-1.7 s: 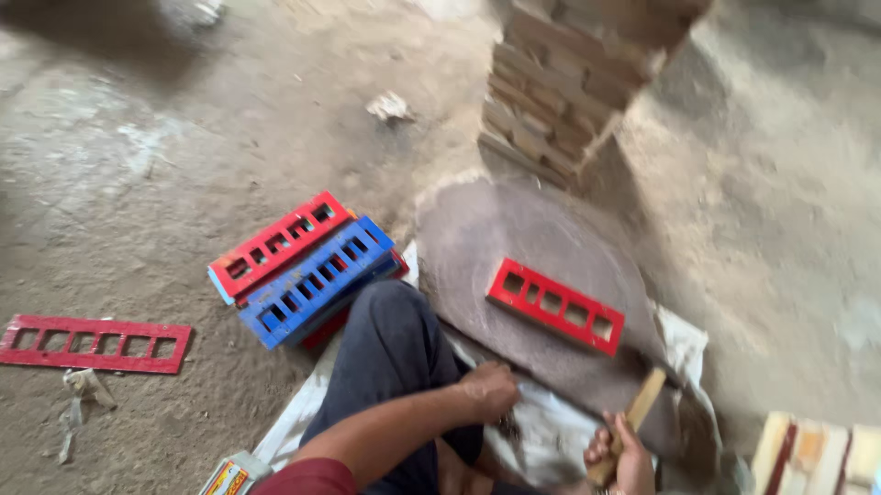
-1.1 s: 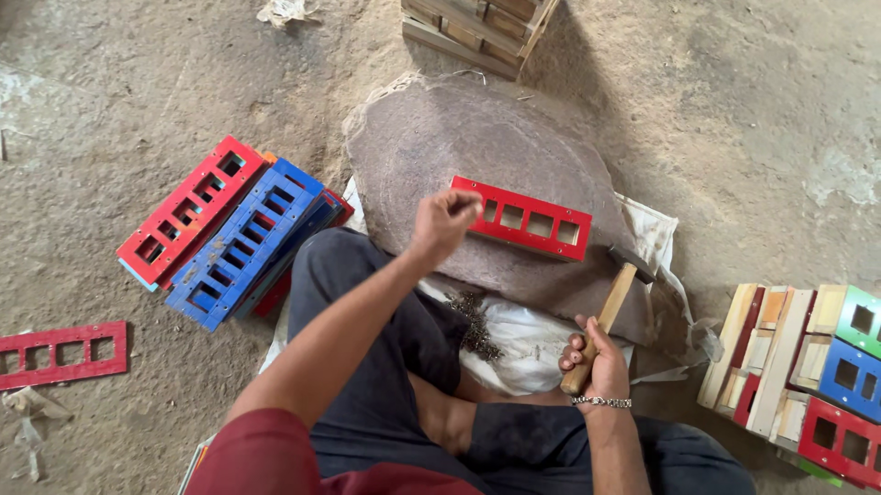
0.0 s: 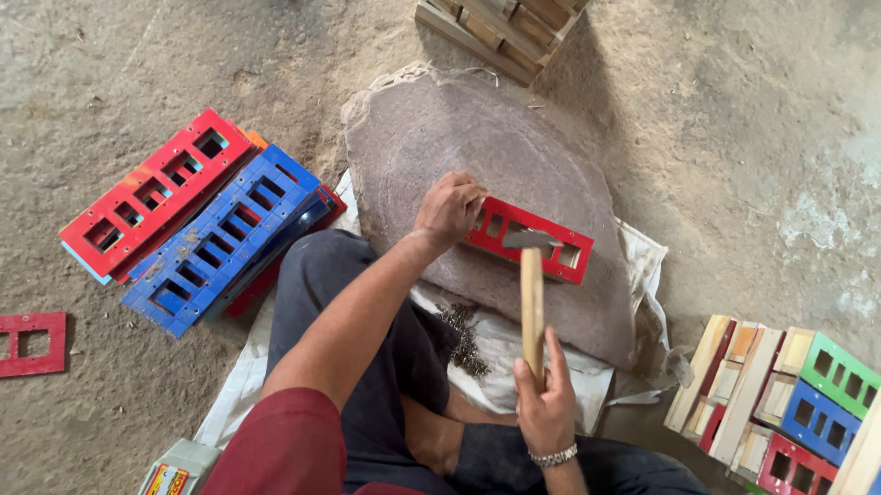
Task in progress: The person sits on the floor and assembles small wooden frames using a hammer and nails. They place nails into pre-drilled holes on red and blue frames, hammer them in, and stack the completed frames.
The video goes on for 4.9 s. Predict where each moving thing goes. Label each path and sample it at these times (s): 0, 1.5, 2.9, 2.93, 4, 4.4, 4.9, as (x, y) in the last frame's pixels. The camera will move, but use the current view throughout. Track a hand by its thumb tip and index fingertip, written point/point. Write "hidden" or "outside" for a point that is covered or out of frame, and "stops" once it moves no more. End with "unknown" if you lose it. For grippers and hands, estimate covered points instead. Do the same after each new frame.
wooden-handled hammer: (531, 302) (511, 254) (585, 288) (595, 296) (623, 332) (619, 331) (563, 311)
wooden frame with red window panel: (526, 238) (524, 238) (521, 236) (520, 236) (490, 225) (494, 235) (494, 235)
left hand: (480, 198)/(483, 196) (475, 196)/(470, 151) (469, 194)/(470, 166) (478, 205)/(481, 171) (490, 252)/(508, 206) (476, 356)/(489, 341) (466, 356)/(470, 355)
right hand: (520, 361)/(553, 328) (498, 309)/(528, 277) (551, 342)/(565, 349) (558, 345)/(571, 354) (591, 358)/(587, 373) (589, 357)/(584, 373) (549, 360)/(561, 361)

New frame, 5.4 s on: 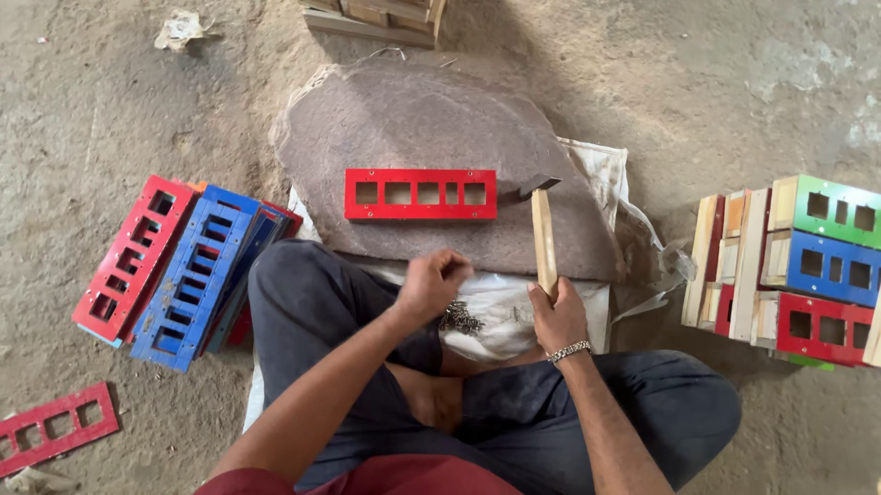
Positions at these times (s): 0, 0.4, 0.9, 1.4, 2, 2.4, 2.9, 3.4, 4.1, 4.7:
wooden-handled hammer: (542, 239) (545, 235) (543, 229) (520, 228) (504, 214) (499, 215) (506, 209) (519, 201) (587, 183) (528, 212)
left hand: (470, 270)/(467, 262) (466, 183)/(466, 176) (472, 172)/(474, 168) (470, 172)/(473, 167) (466, 171)/(455, 139) (464, 171)/(453, 138) (464, 171)/(450, 137) (458, 171)/(441, 128) (444, 169)/(437, 136) (443, 168)/(439, 138)
right hand: (530, 284)/(545, 297) (533, 282)/(547, 298) (532, 277)/(545, 295) (516, 280)/(538, 261) (501, 267)/(529, 233) (501, 269)/(527, 234) (503, 266)/(531, 232) (513, 261)/(544, 233) (535, 250)/(556, 251) (504, 256)/(526, 257)

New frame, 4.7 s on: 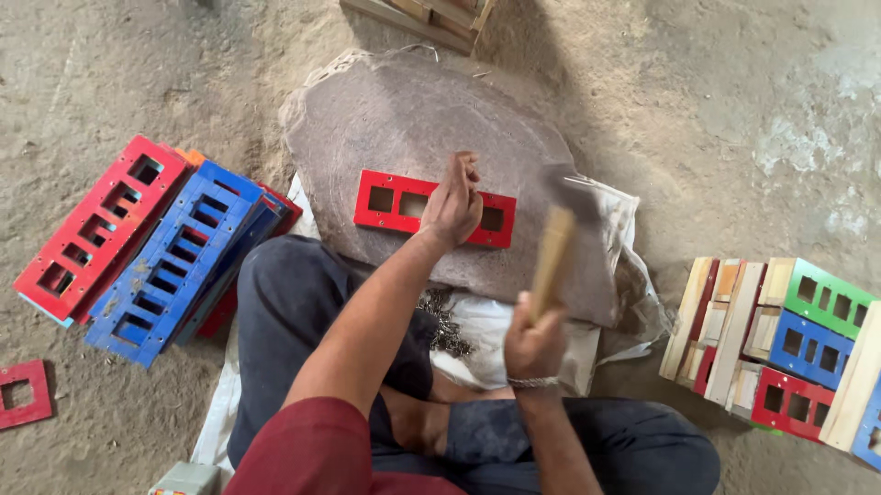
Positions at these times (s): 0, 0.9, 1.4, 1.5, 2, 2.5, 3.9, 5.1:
wooden-handled hammer: (553, 254) (563, 303) (562, 304) (561, 303) (561, 304) (563, 291) (557, 301) (421, 232)
left hand: (470, 189)/(471, 159) (452, 351)/(458, 339) (457, 343)/(467, 336) (459, 339)/(473, 332) (428, 324)/(431, 321) (396, 323)/(395, 320) (384, 179)/(388, 176) (376, 182)/(359, 150)
right hand: (522, 296)/(542, 300) (545, 322)/(537, 333) (543, 325)/(535, 335) (542, 324)/(534, 334) (542, 322)/(535, 331) (537, 301)/(530, 309) (539, 323)/(532, 332) (421, 286)/(444, 257)

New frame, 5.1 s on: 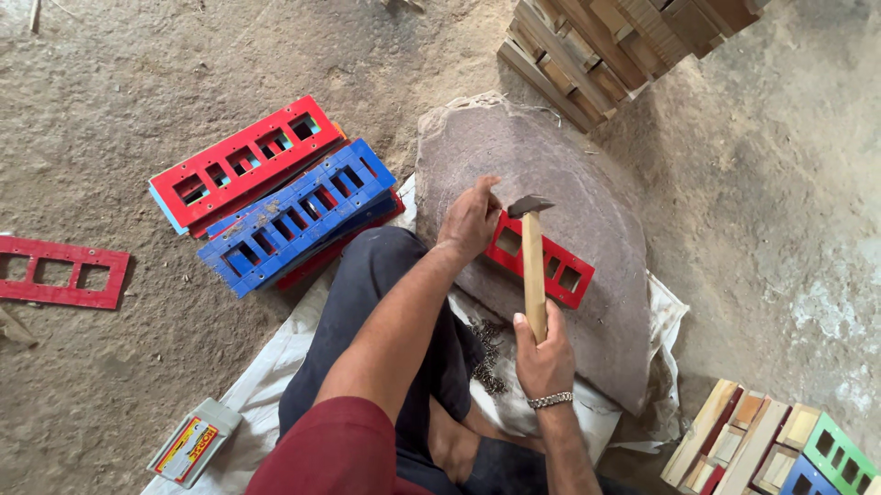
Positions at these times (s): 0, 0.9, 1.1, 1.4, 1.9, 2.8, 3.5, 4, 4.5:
wooden-handled hammer: (533, 268) (534, 265) (533, 264) (540, 261) (526, 266) hidden (618, 305) (648, 386) (635, 382)
wooden frame with red window panel: (534, 257) (536, 258) (537, 258) (537, 258) (536, 258) (532, 256) (533, 253) (547, 259) (815, 414)
left hand: (496, 210)/(497, 179) (497, 213)/(493, 175) (496, 212)/(492, 176) (497, 212)/(494, 174) (497, 212)/(492, 173) (485, 201)/(478, 167) (488, 198)/(484, 178) (544, 288)/(577, 245) (866, 464)/(820, 400)
right hand: (520, 315)/(543, 297) (520, 312)/(548, 294) (519, 313)/(546, 293) (522, 310)/(552, 292) (516, 313)/(545, 294) (805, 397)/(865, 375) (570, 348)/(579, 342) (623, 390)/(610, 400) (625, 381)/(606, 384)

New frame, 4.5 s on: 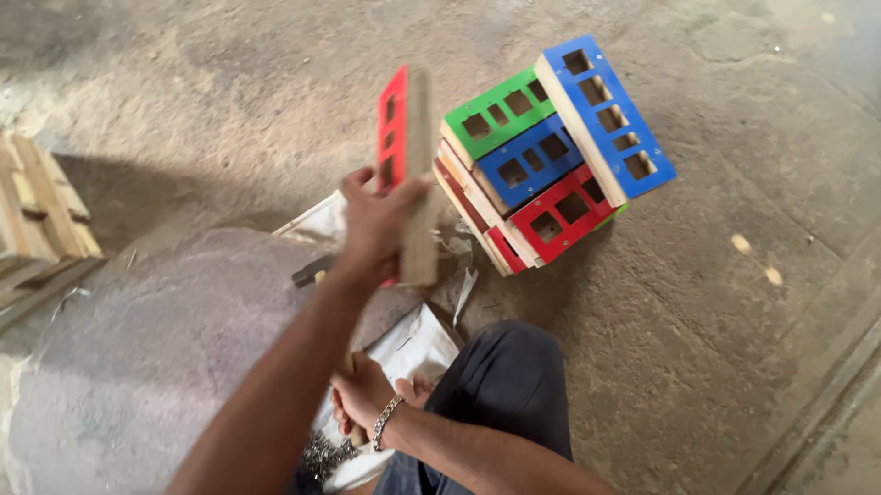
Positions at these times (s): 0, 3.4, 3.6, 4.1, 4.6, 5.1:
wooden-handled hammer: (340, 344) (314, 307) (306, 316) (276, 384) (291, 373) (272, 401)
wooden frame with red window panel: (405, 172) hidden hidden (533, 180) stops
open wooden box frame: hidden (247, 373) (239, 368) (205, 399) stops
left hand: (423, 182)/(377, 175) (177, 445)/(160, 434) (167, 429)/(158, 417) (159, 456)/(142, 440) (152, 460)/(135, 445) outside
right hand: (323, 370)/(331, 379) (304, 342)/(314, 351) (286, 352)/(298, 361) (308, 427)/(334, 428) (322, 429)/(341, 411) (306, 448)/(335, 432)

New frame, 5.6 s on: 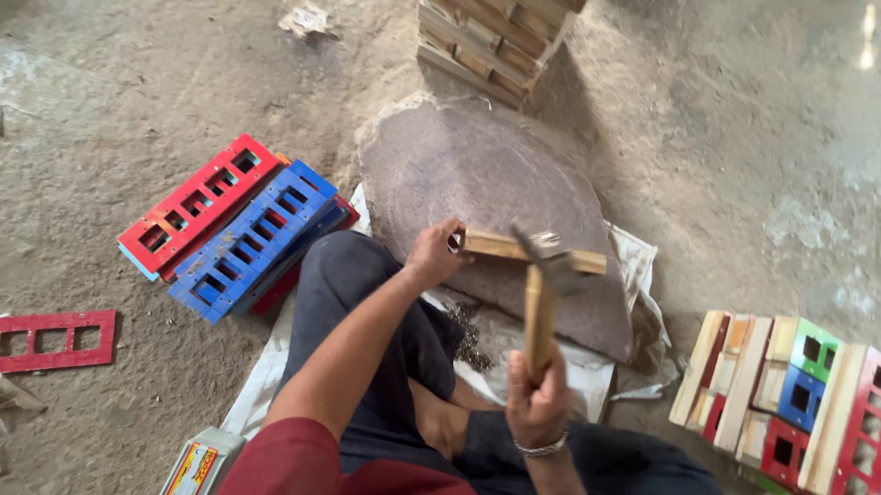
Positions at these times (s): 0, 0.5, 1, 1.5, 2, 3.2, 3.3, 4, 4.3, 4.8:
wooden-handled hammer: (538, 313) (584, 296) (586, 304) (590, 300) (590, 302) (587, 288) stops
open wooden box frame: (530, 253) (528, 244) (502, 231) (502, 231) (502, 231) (473, 253) (473, 253) (494, 241) stops
blue window panel: (253, 241) (253, 241) (253, 241) (256, 233) (276, 107) (476, 244) (476, 245) (496, 232) stops
left hand: (471, 258)/(459, 234) (467, 253)/(456, 239) (329, 226)/(304, 215) (260, 270)/(237, 268) (232, 131)/(235, 139) (436, 248)/(413, 196) (424, 251)/(409, 193) (431, 223)/(450, 173) (445, 243)/(434, 203) (449, 238)/(429, 188)
right hand: (515, 353)/(539, 332) (561, 334)/(564, 342) (574, 315)/(560, 322) (572, 300)/(559, 306) (562, 312)/(557, 325) (506, 304)/(543, 268) (508, 301)/(548, 260) (551, 275)/(556, 214) (522, 274)/(575, 227) (524, 277)/(581, 225)

